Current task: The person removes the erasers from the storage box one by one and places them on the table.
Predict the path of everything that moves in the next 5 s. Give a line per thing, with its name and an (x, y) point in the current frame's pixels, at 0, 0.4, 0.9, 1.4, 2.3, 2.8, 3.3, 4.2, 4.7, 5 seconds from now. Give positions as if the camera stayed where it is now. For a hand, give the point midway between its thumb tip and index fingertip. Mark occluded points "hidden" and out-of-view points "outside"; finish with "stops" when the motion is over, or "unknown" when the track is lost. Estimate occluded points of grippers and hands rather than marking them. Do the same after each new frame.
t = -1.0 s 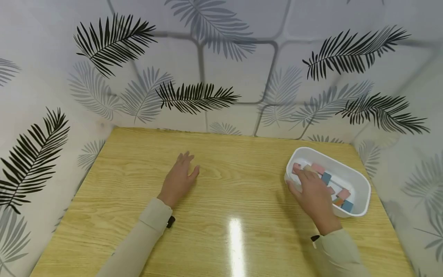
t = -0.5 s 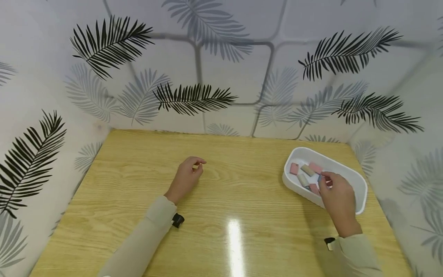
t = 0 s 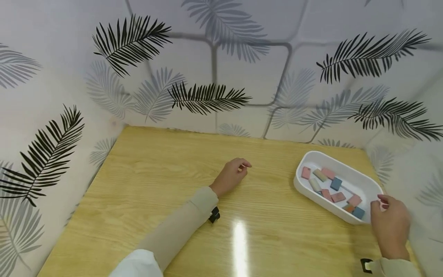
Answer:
white plastic storage box: (339, 188) (339, 188) (339, 188) (338, 189) (336, 188) (326, 185) (311, 181) (279, 177) (263, 179) (255, 178)
left hand: (249, 166) (279, 174) (289, 169) (293, 169) (292, 171) (284, 173) (270, 174) (243, 175) (227, 179) (220, 178)
right hand: (367, 193) (375, 198) (369, 199) (370, 199) (368, 198) (358, 192) (342, 185) (310, 175) (295, 174) (288, 173)

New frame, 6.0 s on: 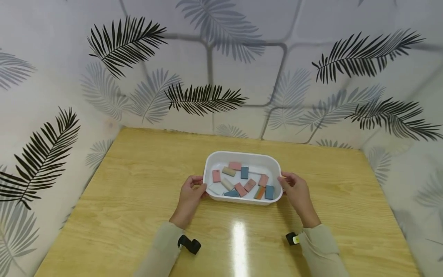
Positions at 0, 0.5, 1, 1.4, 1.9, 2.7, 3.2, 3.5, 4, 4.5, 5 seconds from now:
white plastic storage box: (243, 178) (244, 178) (244, 178) (244, 173) (244, 165) stops
left hand: (208, 177) (207, 173) (208, 169) (209, 164) (210, 156) stops
right hand: (275, 173) (276, 172) (275, 172) (275, 168) (274, 161) (274, 159) (261, 158) (257, 157) stops

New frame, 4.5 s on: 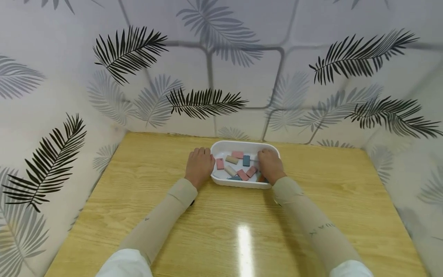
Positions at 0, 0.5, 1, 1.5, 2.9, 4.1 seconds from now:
long white eraser: (255, 163) (255, 163) (260, 163) (261, 154) (291, 183) (290, 206)
right hand: (259, 157) (259, 156) (259, 155) (259, 156) (286, 184) (287, 205)

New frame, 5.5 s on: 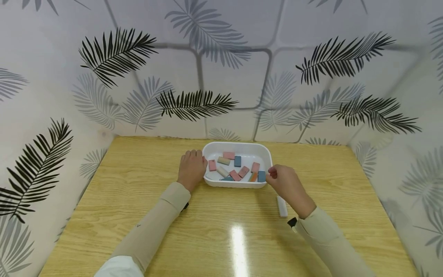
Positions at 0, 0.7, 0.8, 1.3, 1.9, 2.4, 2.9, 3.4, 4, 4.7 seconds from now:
pink eraser: (244, 172) (244, 172) (244, 172) (244, 172) hidden hidden (241, 166) (254, 162) (273, 177) (288, 198)
right hand: (265, 172) (245, 168) (245, 168) (242, 169) (239, 168) (238, 169) (242, 165) (253, 162) (270, 174) (284, 191)

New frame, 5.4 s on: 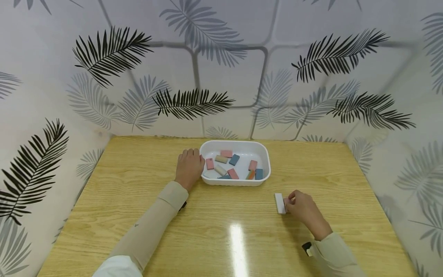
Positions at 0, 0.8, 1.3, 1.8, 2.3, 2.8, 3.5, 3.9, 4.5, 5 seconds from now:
right hand: (283, 196) (281, 197) (279, 196) (278, 181) (260, 164) (252, 163) (249, 161) (246, 161) (246, 161) (255, 158)

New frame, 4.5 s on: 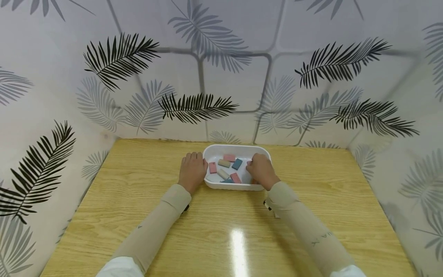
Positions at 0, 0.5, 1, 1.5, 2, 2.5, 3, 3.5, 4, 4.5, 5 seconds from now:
pink eraser: (250, 165) (260, 164) (273, 168) (287, 181) (295, 195) (295, 208) stops
right hand: (249, 165) (258, 162) (271, 165) (283, 174) (290, 188) (292, 199) (290, 200) (289, 201) (290, 202) (289, 191) (268, 171)

